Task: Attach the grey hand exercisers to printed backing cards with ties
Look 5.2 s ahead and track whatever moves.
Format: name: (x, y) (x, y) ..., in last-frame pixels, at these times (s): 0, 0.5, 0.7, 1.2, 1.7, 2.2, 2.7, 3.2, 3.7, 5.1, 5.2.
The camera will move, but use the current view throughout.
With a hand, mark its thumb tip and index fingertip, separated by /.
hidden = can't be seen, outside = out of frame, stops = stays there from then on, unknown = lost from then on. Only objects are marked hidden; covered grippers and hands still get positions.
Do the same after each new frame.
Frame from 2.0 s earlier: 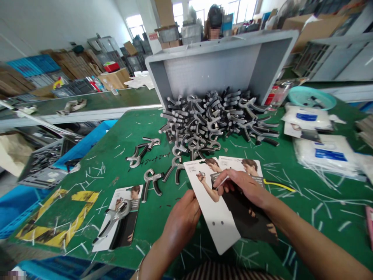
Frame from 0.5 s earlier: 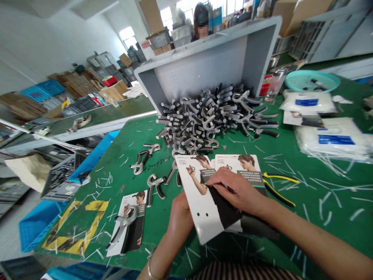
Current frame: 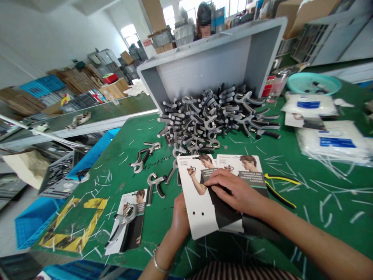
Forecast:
printed backing card: (207, 194) (205, 189) (208, 193) (234, 190) (237, 189) (238, 190) (239, 191) (231, 191) (217, 187) (230, 203) (231, 203)
white cable tie: (204, 184) (202, 182) (205, 187) (231, 188) (236, 189) (235, 190) (236, 190) (229, 188) hidden hidden hidden
white cable tie: hidden hidden hidden hidden hidden (345, 175) (280, 183) (277, 173) (202, 173) (219, 173) (215, 174)
left hand: (197, 197)/(197, 203) (189, 186)/(191, 178) (190, 188)/(191, 177) (221, 193)/(217, 184) (224, 190)/(215, 181) (223, 191)/(215, 183) (223, 191)/(217, 182) (215, 187)/(214, 180) (203, 179)/(205, 174) (202, 184)/(201, 179) (204, 184)/(202, 179)
right hand: (215, 188)/(205, 186) (205, 184)/(207, 187) (210, 187)/(211, 190) (283, 161)/(278, 161) unknown

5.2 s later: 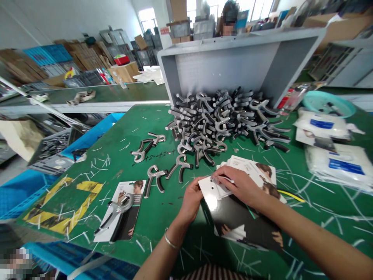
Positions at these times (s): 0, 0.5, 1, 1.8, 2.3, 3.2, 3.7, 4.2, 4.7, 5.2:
printed backing card: (239, 212) (239, 210) (239, 213) (238, 213) (238, 214) (241, 212) (239, 191) (251, 200) stops
grey hand exerciser: hidden hidden hidden hidden hidden hidden hidden hidden (247, 176) (254, 199)
white cable tie: hidden hidden hidden hidden hidden hidden (240, 188) (251, 195) (253, 193) (254, 190)
white cable tie: (226, 179) (216, 180) (216, 179) (214, 184) (214, 186) (218, 181) (230, 206) (253, 219) stops
left hand: (211, 186)/(209, 181) (205, 208)/(207, 205) (213, 191)/(213, 183) (214, 192)/(212, 181) (213, 191)/(211, 182) (213, 179)/(213, 175) (226, 203)/(218, 188) (207, 181)/(204, 172) (233, 171)/(233, 166) (237, 183)/(239, 185)
right hand: (218, 178)/(214, 179) (218, 180)/(215, 181) (219, 177)/(216, 180) (220, 183)/(214, 185) (220, 182)/(214, 186) (219, 187)/(217, 187) (283, 147)/(283, 144) unknown

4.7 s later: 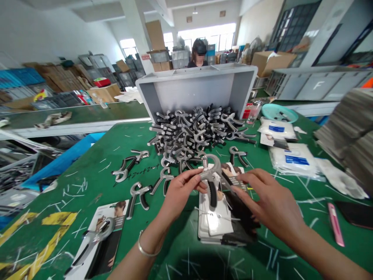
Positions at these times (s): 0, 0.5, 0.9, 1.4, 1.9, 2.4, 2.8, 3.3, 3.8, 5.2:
grey hand exerciser: (214, 177) (225, 197) (224, 196) (223, 196) (224, 197) (223, 198) (221, 196) (220, 199) stops
white cable tie: (218, 215) (218, 215) (218, 215) (218, 215) (218, 215) (218, 215) (216, 216) (215, 218) (209, 214) (214, 212)
left hand: (202, 175)/(204, 171) (210, 185)/(213, 188) (222, 183)/(223, 181) (222, 186)/(224, 187) (222, 187)/(224, 187) (219, 185)/(220, 187) (231, 215)/(232, 219) (215, 226)/(209, 218) (201, 216)/(204, 211) (212, 214)/(214, 216)
right hand: (233, 190)/(232, 182) (239, 198)/(238, 193) (225, 198)/(224, 200) (226, 190)/(226, 196) (225, 195)/(225, 200) (224, 190)/(222, 193) (225, 189)/(219, 182) (226, 227)/(224, 226) (221, 216)/(216, 220) (221, 215)/(218, 215)

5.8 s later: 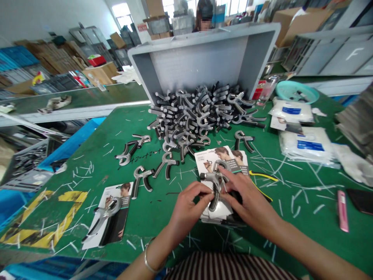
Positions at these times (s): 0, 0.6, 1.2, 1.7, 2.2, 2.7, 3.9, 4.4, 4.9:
printed backing card: (221, 183) (221, 183) (221, 183) (221, 183) (221, 183) (221, 183) (199, 175) (213, 174) (214, 174)
grey hand exerciser: (220, 182) (223, 182) (223, 182) (223, 182) (223, 182) (223, 182) (197, 177) (213, 180) (216, 181)
yellow and black cutting pliers: (261, 180) (261, 180) (261, 180) (261, 180) (261, 180) (261, 180) (271, 182) (250, 213) (248, 207)
left hand: (213, 195)/(214, 197) (212, 197)/(212, 199) (216, 198)/(216, 200) (215, 196)/(216, 199) (220, 199)/(222, 202) (219, 202)/(219, 203) (194, 182)/(188, 170) (208, 185)/(201, 167) (211, 188)/(204, 168)
right hand: (224, 193)/(218, 173) (224, 198)/(226, 202) (228, 196)/(229, 202) (227, 196)/(229, 201) (223, 198)/(227, 201) (222, 199)/(226, 203) (279, 188)/(266, 189) (266, 234)/(241, 221) (258, 219)/(242, 221)

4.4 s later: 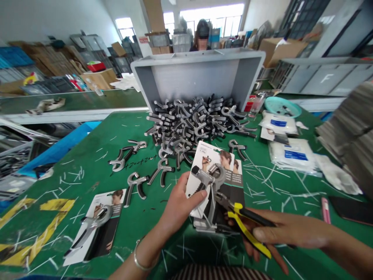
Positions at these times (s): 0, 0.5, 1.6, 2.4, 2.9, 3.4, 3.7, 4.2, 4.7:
printed backing card: (209, 181) (210, 181) (197, 161) (154, 178) (100, 213) stops
printed backing card: (224, 193) (224, 193) (224, 193) (224, 193) (224, 193) (223, 191) (220, 191) (200, 189) (183, 194)
grey hand exerciser: (208, 187) (211, 188) (192, 165) (149, 179) (93, 216) stops
yellow and black cutting pliers: (242, 218) (240, 212) (208, 226) (240, 201) (248, 194) (252, 191) stops
white cable tie: hidden hidden hidden hidden hidden (262, 169) (252, 162) (258, 147) (197, 174)
left hand: (204, 191)/(197, 174) (206, 195)/(199, 175) (187, 172)/(186, 165) (141, 186)/(135, 179) (137, 193)/(132, 186) (208, 184)/(204, 170) (205, 186)/(199, 173) (189, 183)/(185, 175) (169, 185)/(172, 182)
right hand: (257, 238)/(234, 227) (250, 224)/(236, 227) (224, 242)/(192, 247) unknown

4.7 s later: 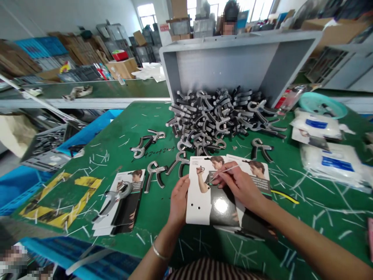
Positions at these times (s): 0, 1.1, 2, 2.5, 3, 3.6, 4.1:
printed backing card: (210, 191) (220, 189) (218, 188) (220, 188) (217, 182) (222, 189) (228, 177)
white cable tie: (225, 171) (223, 175) (217, 180) (216, 181) (217, 181) hidden hidden
left hand: (192, 179)/(194, 176) (211, 188)/(209, 189) (212, 192)/(210, 196) (211, 189)/(209, 191) (209, 181)/(203, 172) (211, 191)/(207, 180) (206, 182)/(205, 175)
right hand: (221, 173)/(219, 174) (219, 179)/(220, 180) (221, 180)/(219, 179) (227, 178)/(219, 181) (220, 183)/(217, 181) (290, 173)/(285, 172) (309, 187)/(314, 193)

